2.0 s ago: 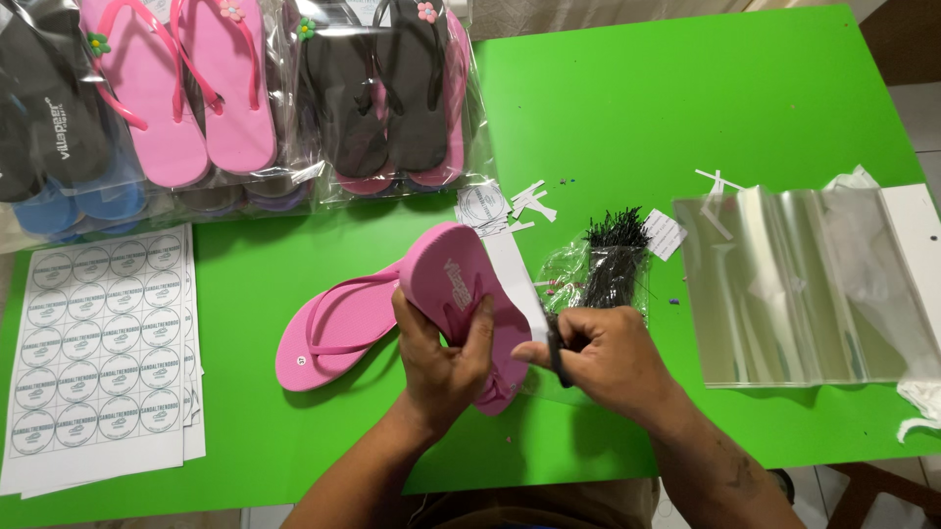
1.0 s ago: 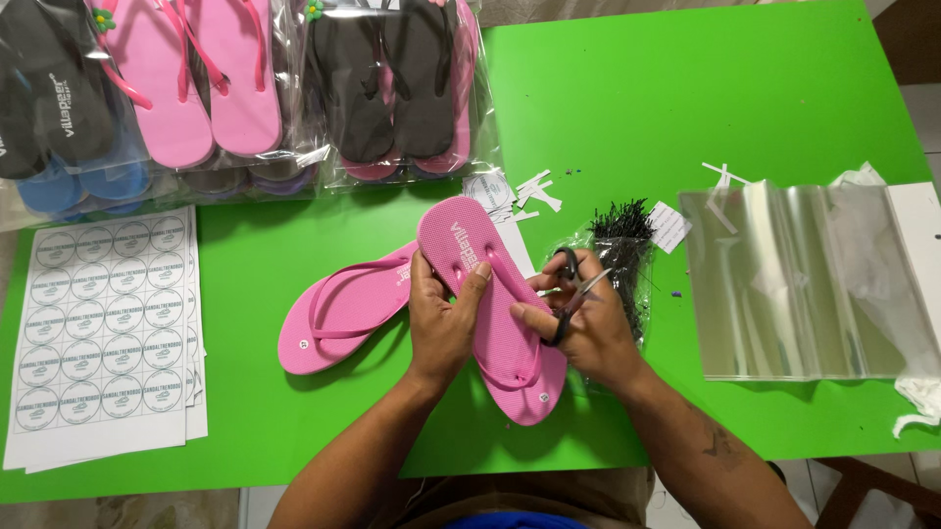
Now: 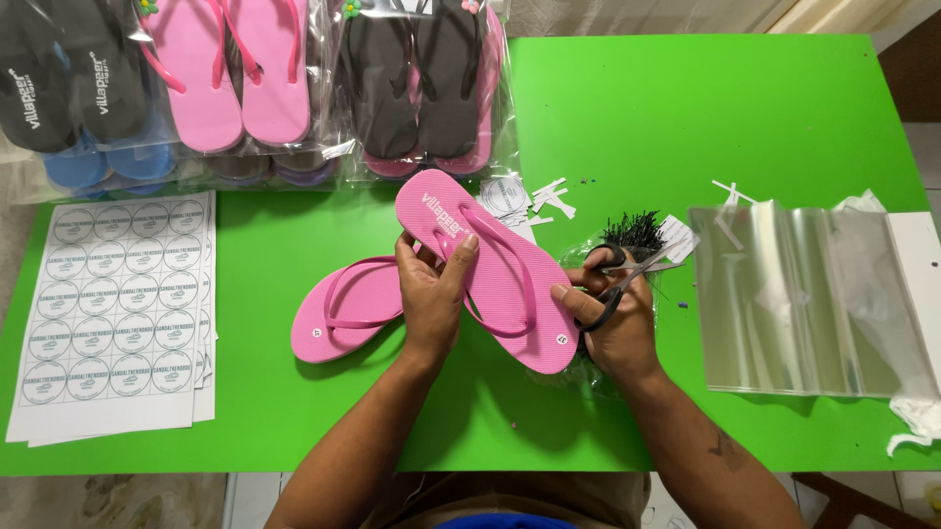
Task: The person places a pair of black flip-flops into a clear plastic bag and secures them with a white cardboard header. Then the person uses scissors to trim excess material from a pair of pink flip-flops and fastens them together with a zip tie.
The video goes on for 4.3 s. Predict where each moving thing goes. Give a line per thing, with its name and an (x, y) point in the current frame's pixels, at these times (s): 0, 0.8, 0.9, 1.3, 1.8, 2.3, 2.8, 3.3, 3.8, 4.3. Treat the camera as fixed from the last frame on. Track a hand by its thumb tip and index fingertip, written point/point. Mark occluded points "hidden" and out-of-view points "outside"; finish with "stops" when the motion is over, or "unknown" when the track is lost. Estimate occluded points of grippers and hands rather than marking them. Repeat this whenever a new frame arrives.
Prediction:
pink flip-flop: (490, 272) (489, 323) (488, 323) (535, 238) (540, 233) (532, 232) (523, 234) (447, 234) (465, 282) (493, 268)
black-handled scissors: (620, 276) (635, 266) (631, 262) (694, 252) (698, 253) (692, 253) (684, 251) (588, 291) (597, 296) (564, 317)
left hand: (469, 241)/(433, 214) (494, 285)/(565, 303) (488, 292)/(557, 298) (435, 241)/(499, 230) (444, 240)/(500, 238) (423, 234)/(493, 227) (432, 224)/(493, 230) (404, 217)/(412, 210) (473, 257)/(467, 251) (492, 294)/(473, 240)
right hand: (564, 294)/(587, 262) (586, 268)/(611, 240) (585, 263)/(610, 240) (645, 240)/(676, 237) (653, 240)/(680, 236) (655, 236)/(681, 233) (639, 245)/(667, 235) (547, 303)/(578, 262) (552, 297)/(577, 262) (564, 336)/(551, 365)

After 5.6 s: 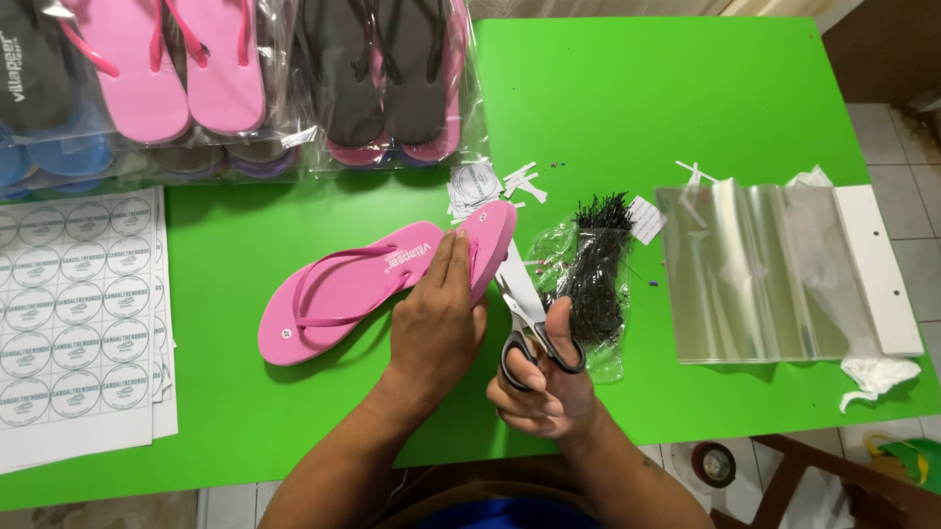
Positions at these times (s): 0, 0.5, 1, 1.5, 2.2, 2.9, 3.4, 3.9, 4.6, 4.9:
pink flip-flop: (481, 262) (477, 259) (476, 260) (474, 259) (474, 260) (482, 313) (476, 241) (437, 283) (444, 296) (444, 294)
black-handled scissors: (531, 326) (522, 315) (523, 302) (527, 313) (510, 300) (634, 300) (638, 323) (579, 315) (575, 360) (580, 348)
left hand: (470, 303)/(458, 232) (472, 301)/(455, 233) (472, 303)/(456, 234) (472, 300)/(453, 233) (472, 300)/(452, 234) (493, 333)/(523, 281) (512, 316)/(503, 297) (494, 321)/(493, 305) (501, 331)/(499, 316) (502, 330)/(502, 315)
right hand: (565, 299)/(546, 389) (565, 285)/(542, 360) (564, 281)/(544, 348) (565, 284)/(540, 363) (547, 279)/(502, 352) (574, 304)/(595, 240) (575, 302)/(580, 282) (534, 314)/(530, 287) (565, 397)/(609, 365) (569, 386)/(626, 358)

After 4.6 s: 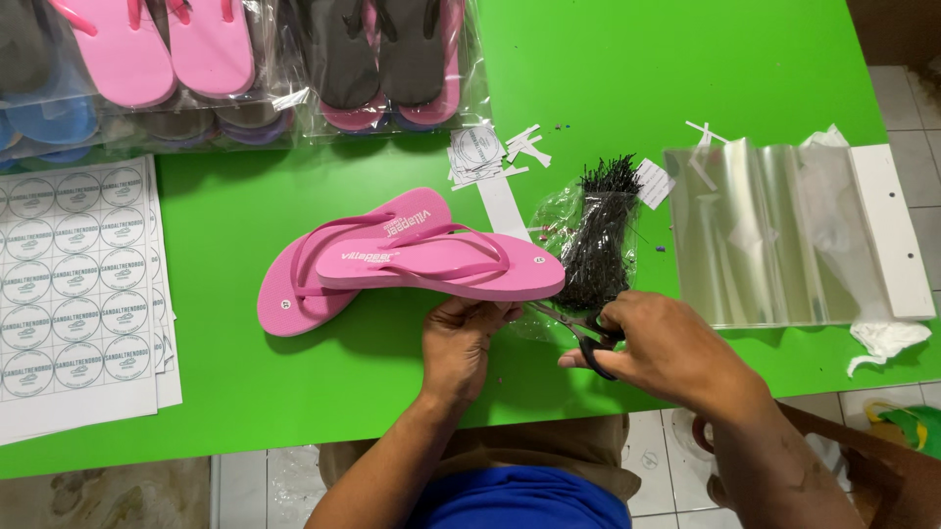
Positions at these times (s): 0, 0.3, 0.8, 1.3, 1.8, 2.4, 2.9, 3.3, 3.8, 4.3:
pink flip-flop: (441, 264) (442, 262) (441, 263) (438, 263) (439, 263) (436, 260) (436, 260) (435, 257) (436, 246) (435, 247)
black-handled scissors: (576, 329) (582, 317) (582, 308) (573, 310) (571, 315) (564, 319) (564, 318) (567, 322) (615, 290) (659, 163)
right hand: (565, 366)/(611, 334) (569, 355)/(628, 327) (569, 351)/(633, 314) (563, 354)/(624, 323) (561, 359)/(621, 329) (557, 346)/(595, 328) (550, 355)/(595, 328) (553, 359)/(604, 342) (577, 309)/(598, 308) (625, 176)/(667, 211)

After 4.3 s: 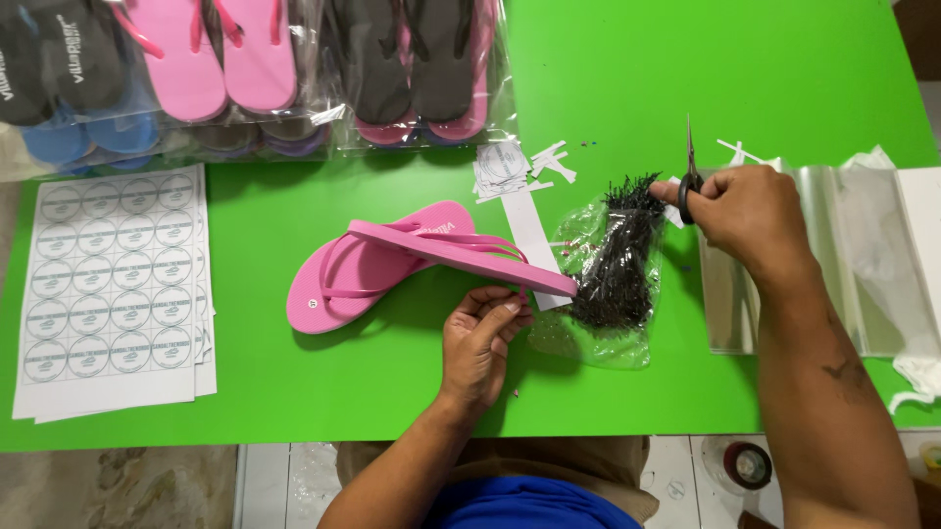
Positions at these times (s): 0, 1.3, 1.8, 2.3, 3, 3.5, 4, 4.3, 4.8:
pink flip-flop: (462, 257) (466, 210) (516, 160) (507, 161) (533, 172) (649, 220) (665, 255) (690, 248) (699, 246)
pink flip-flop: (370, 270) (370, 270) (370, 270) (370, 270) (370, 270) (370, 270) (352, 244) (312, 191) (387, 186)
black-handled scissors: (690, 179) (609, 251) stops
left hand: (509, 305)/(506, 291) (520, 284)/(487, 269) (563, 271)/(529, 210) (551, 259)/(519, 208) (557, 268)/(531, 204) (526, 283)/(507, 222) (277, 278)/(283, 264) (335, 250)/(344, 229) (402, 244)/(424, 226)
right hand: (654, 192)/(698, 227) (549, 275)/(551, 261) (581, 265)/(587, 256) (555, 285)/(567, 262) (576, 258)/(596, 220) (613, 263)/(645, 232) (670, 251)/(698, 225) (691, 246)/(716, 222) (708, 245)/(726, 220)

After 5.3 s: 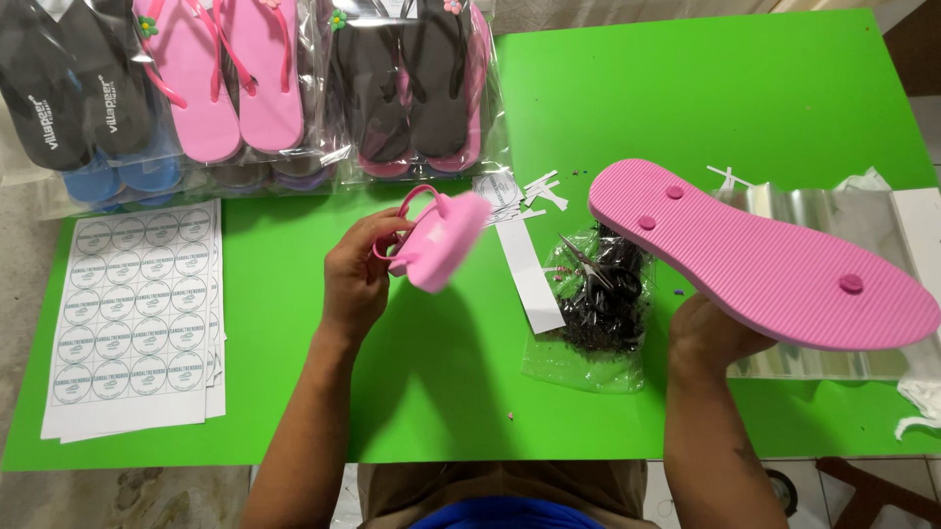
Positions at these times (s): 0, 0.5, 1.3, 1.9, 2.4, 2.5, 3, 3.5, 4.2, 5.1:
pink flip-flop: (760, 260) (741, 265) (560, 280) (390, 289) (388, 285) (387, 285) (397, 281) (396, 273) (399, 266) (416, 267)
pink flip-flop: (438, 240) (463, 284) (458, 271) (458, 271) (459, 276) (459, 276) (465, 269) (465, 265) (466, 263) (478, 260)
left hand: (398, 245)/(408, 223) (442, 230)/(446, 212) (494, 361)/(483, 326) (372, 329)/(354, 303) (418, 345)/(371, 311) (420, 346)/(373, 310) (433, 349)/(400, 315) (424, 339)/(390, 308) (465, 353)/(464, 330) (655, 312)/(635, 252)
right hand: (747, 267)/(760, 240) (757, 262)/(762, 233) (612, 301)/(610, 259) (556, 309)/(555, 281) (467, 372)/(489, 310) (464, 382)/(484, 305) (463, 370)/(470, 319) (465, 366)/(475, 306) (479, 336)/(481, 313) (666, 173)/(662, 181)

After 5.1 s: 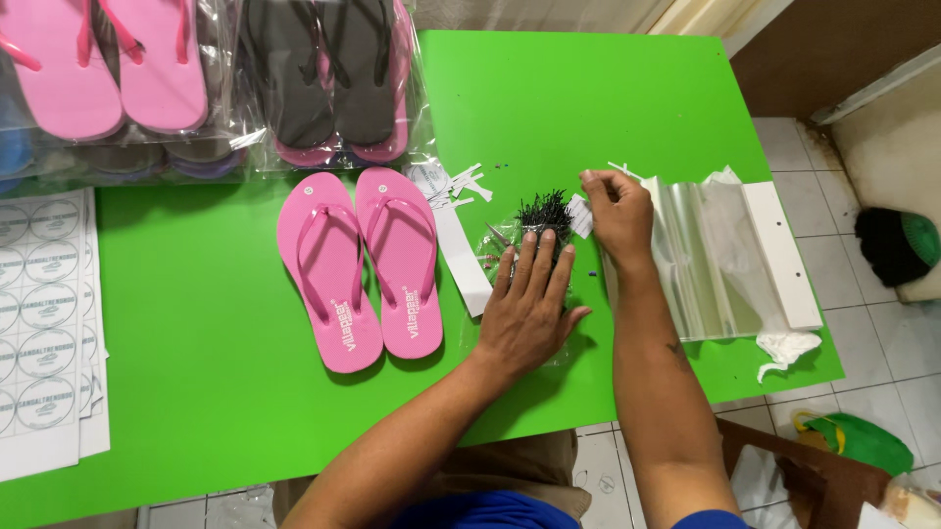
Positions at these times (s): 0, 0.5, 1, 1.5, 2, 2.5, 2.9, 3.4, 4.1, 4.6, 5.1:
thin black zip tie: hidden hidden hidden (567, 199) (605, 182) (618, 184) (639, 176) (677, 181) (535, 226) (509, 233) (495, 234)
left hand: (585, 309)/(565, 251) (585, 302)/(561, 250) (587, 301)/(562, 250) (588, 301)/(565, 249) (587, 301)/(564, 250) (587, 300)/(563, 250) (585, 298)/(561, 251) (586, 298)/(562, 251) (511, 232)/(517, 226) (480, 220)/(485, 214) (452, 233)/(455, 232)
right hand: (589, 175)/(584, 182) (578, 184)/(578, 183) (574, 184)/(574, 185) (580, 180)/(579, 183) (624, 166)/(622, 167) (648, 162)/(640, 163) (658, 160)/(654, 160) (696, 160)/(691, 159) (569, 222)/(560, 227) (533, 255)/(522, 236) (533, 246)/(531, 245)

